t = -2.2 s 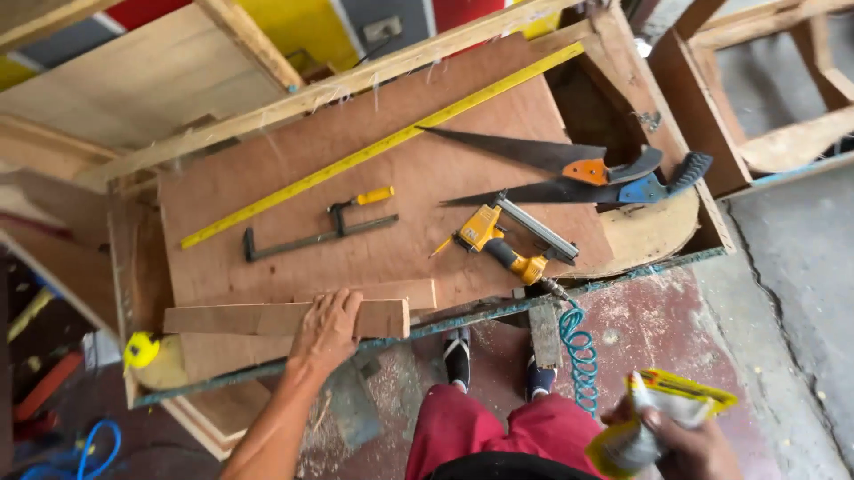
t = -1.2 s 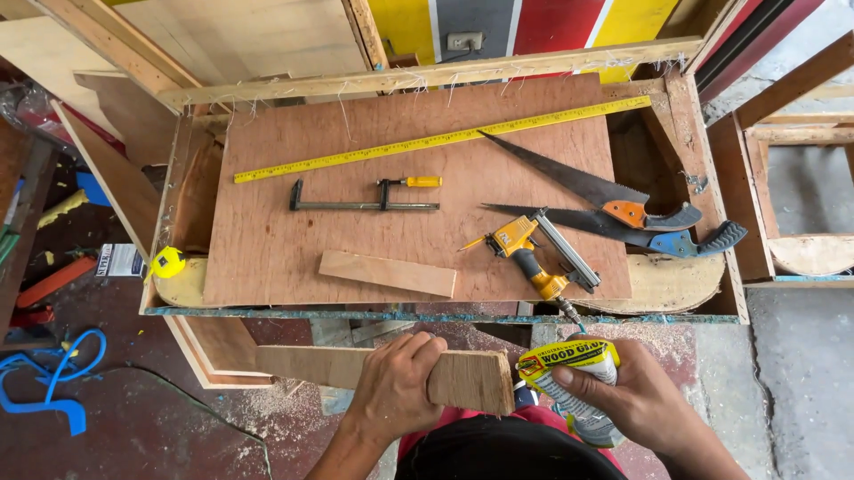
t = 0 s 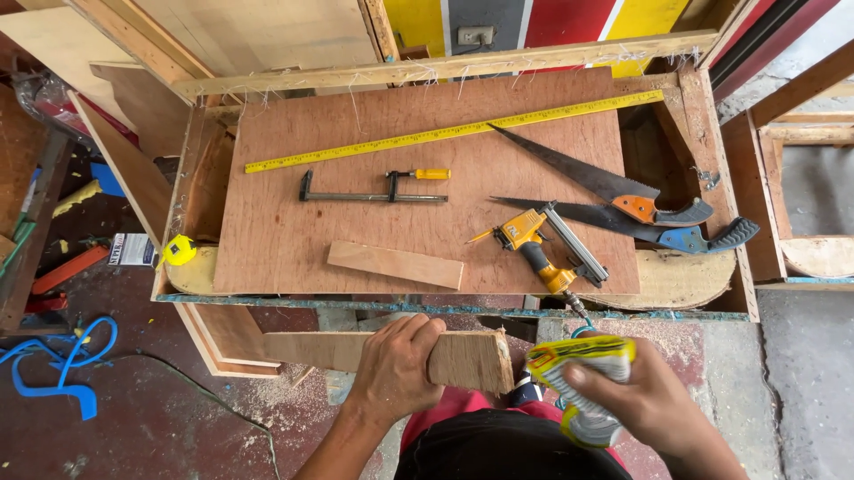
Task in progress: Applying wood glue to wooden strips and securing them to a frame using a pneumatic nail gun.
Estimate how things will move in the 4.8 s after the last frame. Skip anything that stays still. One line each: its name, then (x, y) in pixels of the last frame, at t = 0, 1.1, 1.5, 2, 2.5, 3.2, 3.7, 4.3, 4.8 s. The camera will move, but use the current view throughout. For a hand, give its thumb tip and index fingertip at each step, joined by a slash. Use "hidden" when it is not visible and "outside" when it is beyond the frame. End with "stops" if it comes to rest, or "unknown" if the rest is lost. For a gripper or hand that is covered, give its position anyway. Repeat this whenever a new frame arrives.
long wooden strip: (380, 355) (385, 352) (383, 351) (390, 354) (347, 382) (334, 431) (306, 407) (213, 331) (260, 273)
short wooden strip: (395, 265) (395, 265) (395, 265) (395, 265) (395, 265) (395, 265) (398, 283) (420, 292) (474, 282)
yellow wood glue pouch: (584, 384) (570, 384) (571, 384) (563, 362) (596, 299) (431, 178) (422, 174) stops
left hand: (437, 363)/(439, 334) (439, 360)/(441, 334) (436, 359)/(437, 334) (454, 368)/(444, 341) (405, 393)/(399, 358) (343, 438)/(327, 422) (318, 413)/(309, 386) (287, 330)/(288, 305) (344, 285)/(350, 258)
right hand: (562, 382)/(550, 378) (543, 384)/(547, 391) (542, 384)/(546, 393) (537, 359)/(529, 359) (588, 274)/(583, 274) (410, 224)/(433, 216) (384, 289)/(387, 263) (412, 306)/(403, 274) (457, 292)/(453, 263)

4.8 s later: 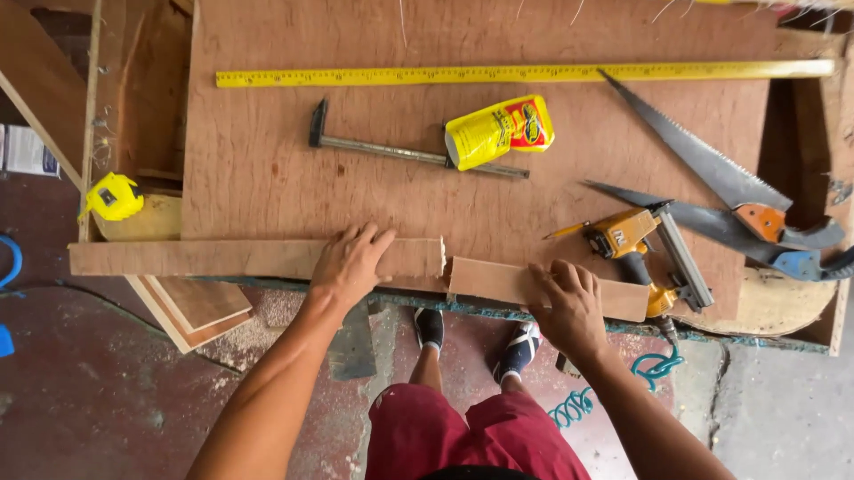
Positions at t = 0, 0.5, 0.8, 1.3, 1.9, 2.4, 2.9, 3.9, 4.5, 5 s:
short wooden strip: (548, 289) (569, 283) (563, 290) (553, 282) stops
orange pneumatic nail gun: (645, 257) (645, 257) (645, 257) (645, 257) (645, 257) (668, 252) (710, 327) (472, 322) (474, 317) (465, 304)
left hand: (378, 277)/(387, 240) (394, 297)/(412, 242) (418, 303)/(431, 242) (440, 295)/(441, 251) (468, 298)/(467, 256) (465, 296)/(467, 255) (465, 299)/(466, 253) (448, 270)/(463, 250) (454, 284)/(464, 255) (455, 292)/(461, 255)
right hand: (530, 301)/(531, 266) (556, 300)/(563, 263) (550, 304)/(550, 270) (537, 298)/(537, 261) (539, 301)/(536, 258) (641, 274)/(682, 257) (694, 331)/(687, 345) (453, 338)/(458, 337) (455, 331)/(466, 323) (443, 317)/(453, 335)

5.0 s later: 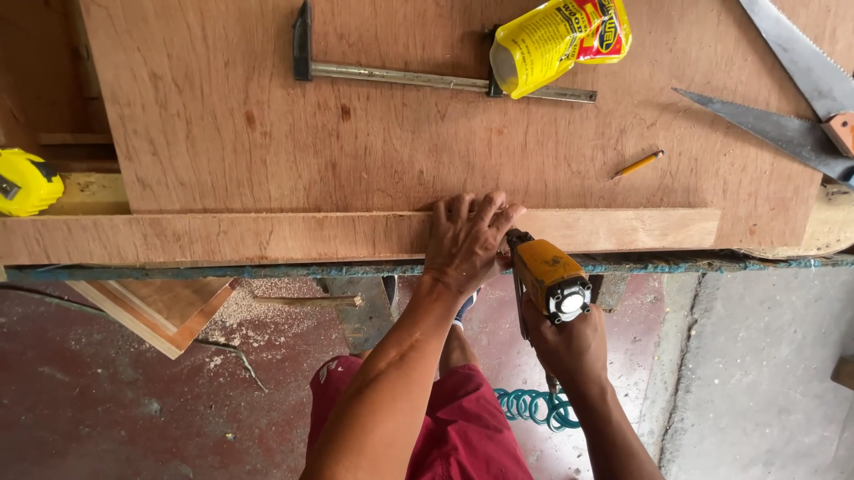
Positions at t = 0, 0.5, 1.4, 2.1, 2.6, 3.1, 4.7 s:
long wooden strip: (250, 237) (249, 235) (247, 239) (270, 229) (268, 240) (268, 239) (281, 251)
short wooden strip: (615, 229) (615, 229) (618, 227) (634, 215) stops
orange pneumatic nail gun: (547, 277) (551, 271) (614, 371) (606, 359) (605, 299) (583, 255) (630, 273)
left hand: (507, 253)/(512, 208) (505, 249)/(514, 190) (455, 259)/(474, 209) (466, 212)/(483, 191) (478, 219)/(471, 203) (480, 216)/(474, 206) (513, 237)/(503, 227)
right hand: (517, 295)/(534, 316) (522, 286)/(539, 318) (589, 400)/(596, 379) (574, 375)/(582, 357) (569, 311)/(582, 349) (556, 276)/(577, 311) (593, 281)/(611, 297)

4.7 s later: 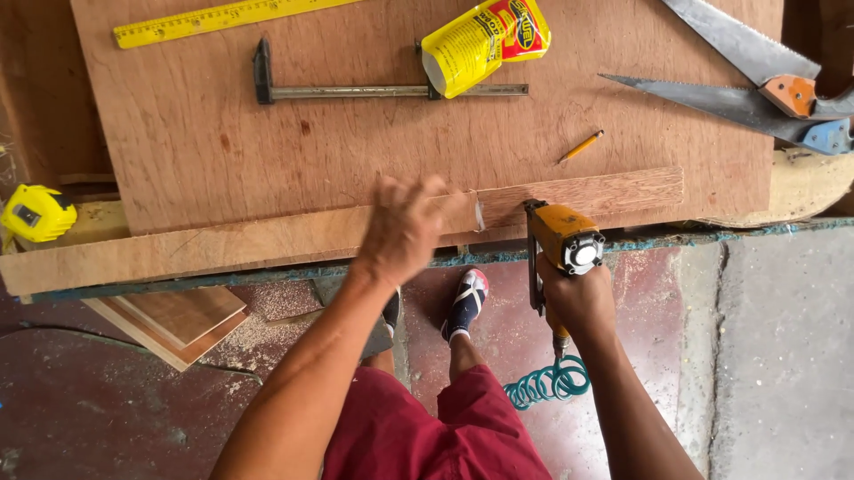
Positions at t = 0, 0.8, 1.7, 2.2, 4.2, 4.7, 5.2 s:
long wooden strip: (243, 244) (235, 246) (230, 247) (230, 248) (248, 246) (267, 232) (267, 232)
orange pneumatic nail gun: (560, 239) (495, 232) (488, 242) (494, 256) hidden hidden hidden
left hand: (456, 219)/(449, 213) (436, 218)/(432, 202) (432, 217)/(431, 202) (434, 216)/(432, 203) (436, 254)/(441, 193) (380, 338)/(366, 337) (373, 431)/(366, 437)
right hand: (534, 253)/(553, 266) (488, 253)/(510, 277) (483, 263)/(497, 279) (481, 273)/(498, 290) unknown

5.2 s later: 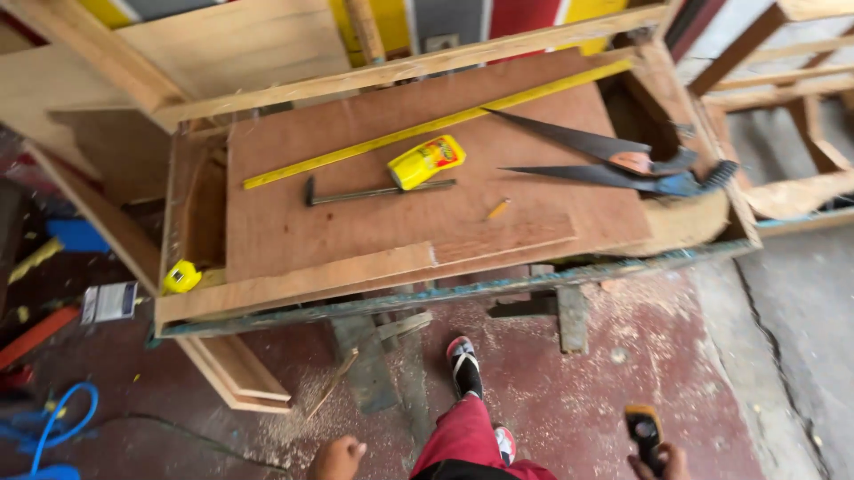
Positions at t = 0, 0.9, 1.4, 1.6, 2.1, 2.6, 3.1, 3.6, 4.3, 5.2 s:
long wooden strip: (296, 284) (290, 290) (289, 294) (295, 295) (300, 296) (379, 324) (392, 324) (363, 321) (365, 319) (406, 321)
short wooden strip: (504, 240) (504, 240) (504, 240) (509, 249) (519, 262) (607, 288) (602, 275) (591, 271) (584, 270) (542, 265)
orange pneumatic nail gun: hidden (675, 219) (696, 200) (697, 201) (672, 196) stops
blue-handled hand saw: (627, 180) (627, 180) (639, 178) (642, 182) (606, 168) stops
left hand: (361, 452)/(356, 460) (415, 271)/(425, 244) (412, 290)/(418, 246) (412, 291)/(419, 250) (404, 296)/(425, 261) (480, 307)/(493, 270) (336, 322)/(355, 334) (335, 319)/(362, 334) (330, 317)/(345, 337) (328, 320)/(343, 334)

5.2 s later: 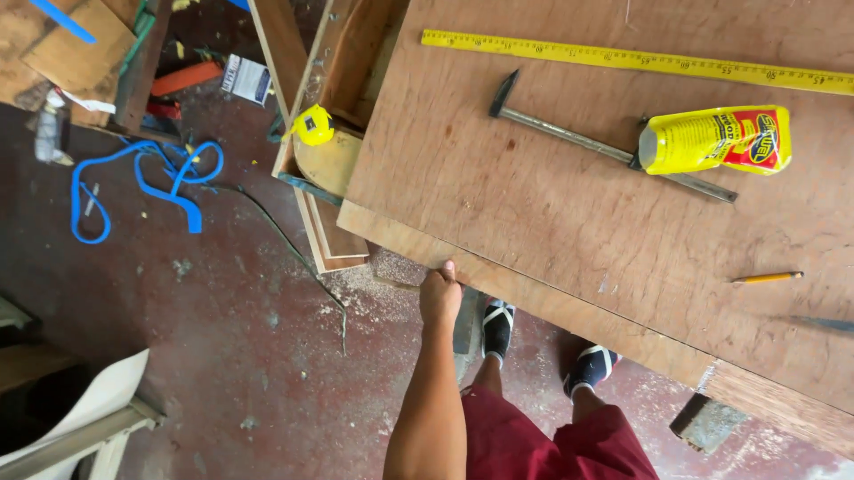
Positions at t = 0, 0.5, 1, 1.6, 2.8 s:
long wooden strip: (523, 292) (489, 291) (485, 281) (492, 272) (476, 291)
short wooden strip: (787, 412) (848, 440) (815, 424) (815, 413) outside
left hand: (447, 264)/(455, 282) (433, 275)/(448, 294) (445, 257)/(442, 271) (459, 257)/(428, 254) (444, 268)/(446, 278)

